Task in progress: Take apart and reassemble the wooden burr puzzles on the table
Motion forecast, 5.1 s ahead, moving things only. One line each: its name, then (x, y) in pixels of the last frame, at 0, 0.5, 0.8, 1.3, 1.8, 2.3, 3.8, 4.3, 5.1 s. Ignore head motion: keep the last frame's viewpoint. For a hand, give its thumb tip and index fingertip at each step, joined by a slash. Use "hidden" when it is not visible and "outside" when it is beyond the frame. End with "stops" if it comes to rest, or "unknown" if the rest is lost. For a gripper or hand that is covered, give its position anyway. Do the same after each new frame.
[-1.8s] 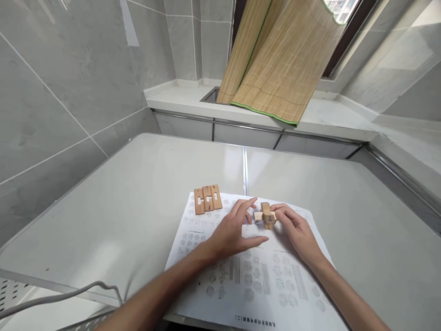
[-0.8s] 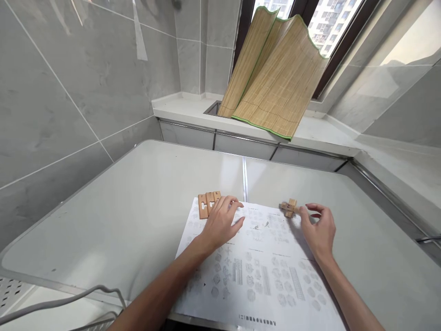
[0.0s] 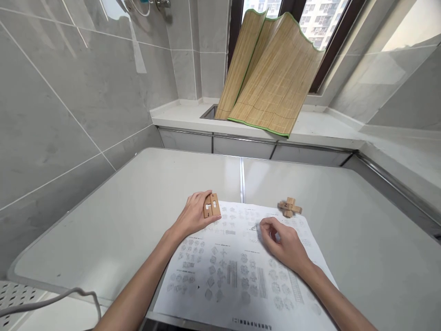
brown slotted wooden slat: (215, 205) (229, 214) (252, 234) (251, 232) (258, 236) (279, 250) (258, 227) (254, 227) (249, 231)
brown notched wooden slat: (207, 208) (220, 217) (241, 237) (240, 231) (245, 225) (257, 247) (258, 227) (256, 228) (257, 232)
brown notched wooden slat: hidden hidden hidden (230, 229) (230, 220) stops
left hand: (220, 217)/(213, 193) (232, 232)/(229, 200) (254, 259)/(257, 216) (241, 252)/(245, 212) (253, 249)/(249, 213) (247, 224)/(255, 233) (249, 223)/(244, 230) (249, 223)/(243, 228) (250, 222)/(247, 228)
right hand: (264, 229)/(262, 232) (262, 230)/(259, 232) (264, 228)/(261, 229) (251, 251)/(248, 220) (286, 255)/(252, 226) (321, 270)/(262, 239) (264, 247)/(261, 212) (259, 250)/(258, 213) (253, 253)/(253, 215)

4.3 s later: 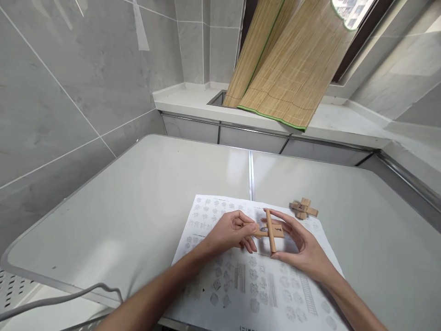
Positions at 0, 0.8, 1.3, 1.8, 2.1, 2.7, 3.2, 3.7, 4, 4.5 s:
brown slotted wooden slat: (271, 231) (264, 235) (264, 234) (265, 235) (266, 236) (240, 197) (242, 199) (252, 211) (252, 214) (252, 219)
brown notched wooden slat: (268, 230) (270, 234) (274, 234) (276, 234) (275, 237) (245, 193) (249, 195) (262, 213) (262, 221) (254, 236)
brown notched wooden slat: (239, 218) (239, 218) (239, 218) (239, 218) (239, 218) (239, 218) (256, 243) (264, 230) (269, 225) (271, 217)
left hand: (261, 224)/(253, 228) (264, 224)/(257, 229) (264, 226)/(258, 239) (267, 231)/(260, 240) (265, 233)/(260, 241) (238, 197)/(237, 207) (240, 199)/(239, 206) (248, 205)/(248, 216) (248, 206)/(251, 217) (249, 207)/(245, 222)
right hand: (270, 253)/(270, 212) (263, 257)/(264, 214) (263, 256)/(266, 215) (266, 256)/(267, 214) (268, 256)/(266, 215) (258, 254)/(251, 226) (253, 259)/(252, 246) (264, 235)/(269, 238) (267, 230)/(273, 228) (278, 220)/(278, 225)

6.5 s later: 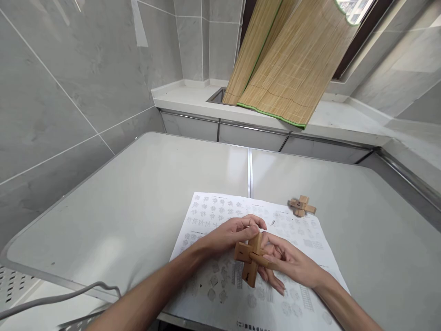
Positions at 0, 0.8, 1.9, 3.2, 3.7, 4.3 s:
brown slotted wooden slat: (248, 254) (281, 202) stops
brown notched wooden slat: (253, 258) (283, 204) (283, 200) stops
brown notched wooden slat: (256, 257) (283, 205) (283, 200) stops
left hand: (262, 229)/(258, 246) (236, 197)/(238, 204) (238, 198)/(237, 206) stops
right hand: (261, 257)/(261, 260) (284, 213)/(287, 211) (277, 220)/(279, 220) (284, 215)/(295, 233) (325, 210)/(341, 229) (317, 206)/(313, 201)

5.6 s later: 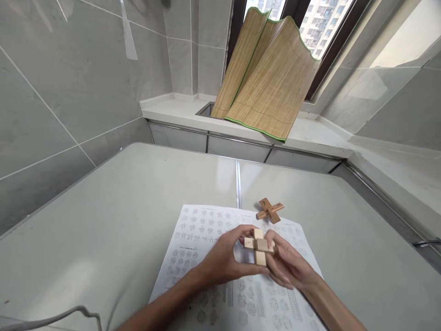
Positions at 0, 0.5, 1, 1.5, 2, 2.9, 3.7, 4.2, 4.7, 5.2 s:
light wooden burr puzzle: (259, 246) (257, 249) (255, 243) (250, 236) (254, 231) (253, 228) (247, 242) (250, 230) (249, 229) (242, 235)
light notched wooden bar: hidden hidden hidden hidden (240, 232) hidden hidden (217, 220) (223, 226) (230, 240)
light notched wooden bar: hidden hidden hidden hidden hidden (243, 230) (224, 212) (226, 222) (230, 223) (236, 237)
left hand: (270, 278)/(262, 237) (267, 283)/(259, 237) (266, 270)/(251, 234) (263, 263)/(247, 233) (247, 249)/(235, 225) (242, 235)/(239, 234) (224, 219)/(220, 224) (219, 225)/(214, 232) (233, 234)/(228, 215) (247, 251)/(241, 226)
right hand: (277, 247)/(268, 252) (263, 257)/(255, 261) (255, 251)/(260, 248) (257, 244)/(259, 245) (260, 238)/(260, 237) (259, 235)/(255, 234) (255, 252)/(252, 252) (252, 237)/(259, 241) (252, 238)/(259, 244) (247, 246)/(249, 247)

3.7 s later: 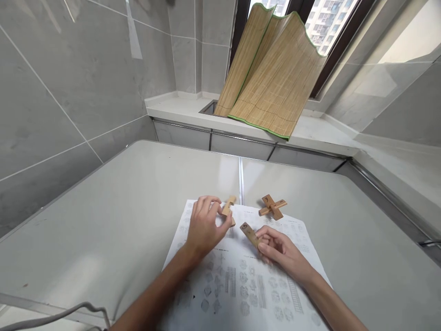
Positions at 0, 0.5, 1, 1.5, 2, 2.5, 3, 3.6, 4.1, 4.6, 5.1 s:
light wooden burr puzzle: (250, 234) (253, 224) (253, 224) (245, 229) (231, 218) (207, 205) stops
light notched wooden bar: hidden (221, 215) (226, 220) (233, 234) (223, 223) (201, 210) stops
light notched wooden bar: (228, 206) (230, 216) (233, 218) (239, 231) (228, 220) (205, 206) stops
left hand: (227, 213)/(223, 218) (222, 219)/(218, 225) (236, 228)/(231, 210) (250, 244)/(245, 221) (236, 229)/(231, 210) (212, 208)/(207, 194) (234, 232)/(236, 229) (238, 236)/(238, 240) (237, 237)/(240, 236) (237, 237)/(239, 238) (235, 236)/(237, 240)
right hand: (258, 245)/(255, 245) (255, 231)/(262, 236) (255, 232)/(262, 238) (250, 239)/(252, 241) (253, 237)/(252, 242) (254, 235)/(254, 243) (253, 234)/(254, 243) (255, 229)/(255, 238) (262, 221)/(270, 239) (278, 210)/(278, 234) (276, 214)/(278, 221)

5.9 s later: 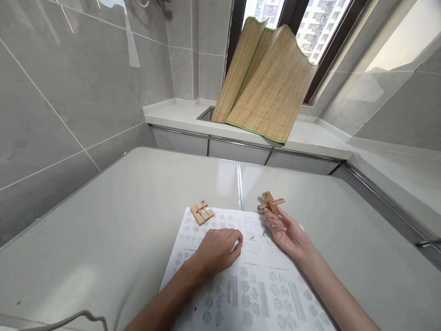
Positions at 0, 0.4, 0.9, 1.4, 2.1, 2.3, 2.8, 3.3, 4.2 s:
brown slotted wooden slat: (271, 204) (264, 208) (252, 244) (245, 235) (244, 234) (244, 236) (246, 243) (240, 231) (241, 223)
brown notched wooden slat: (271, 204) (264, 208) (251, 243) (240, 235) (238, 234) (238, 235) (238, 235) (232, 233) (234, 224)
brown notched wooden slat: (271, 204) (264, 208) (256, 239) (249, 231) (248, 230) (248, 229) (250, 226) (255, 226) (255, 227)
left hand: (236, 243)/(238, 246) (236, 237)/(238, 241) (262, 279)/(251, 218) (259, 263)/(245, 216) (259, 263)/(246, 220) (258, 263)/(247, 221) (259, 263)/(243, 215) (232, 213)/(246, 220) (239, 219)/(237, 213)
right hand: (275, 209)/(271, 208) (268, 213)/(275, 226) (261, 245)/(272, 257) (255, 232)/(253, 237) (254, 232)/(250, 234) (254, 231)/(249, 231) (264, 225)/(258, 226) (259, 222)/(259, 225) (257, 232)/(256, 218)

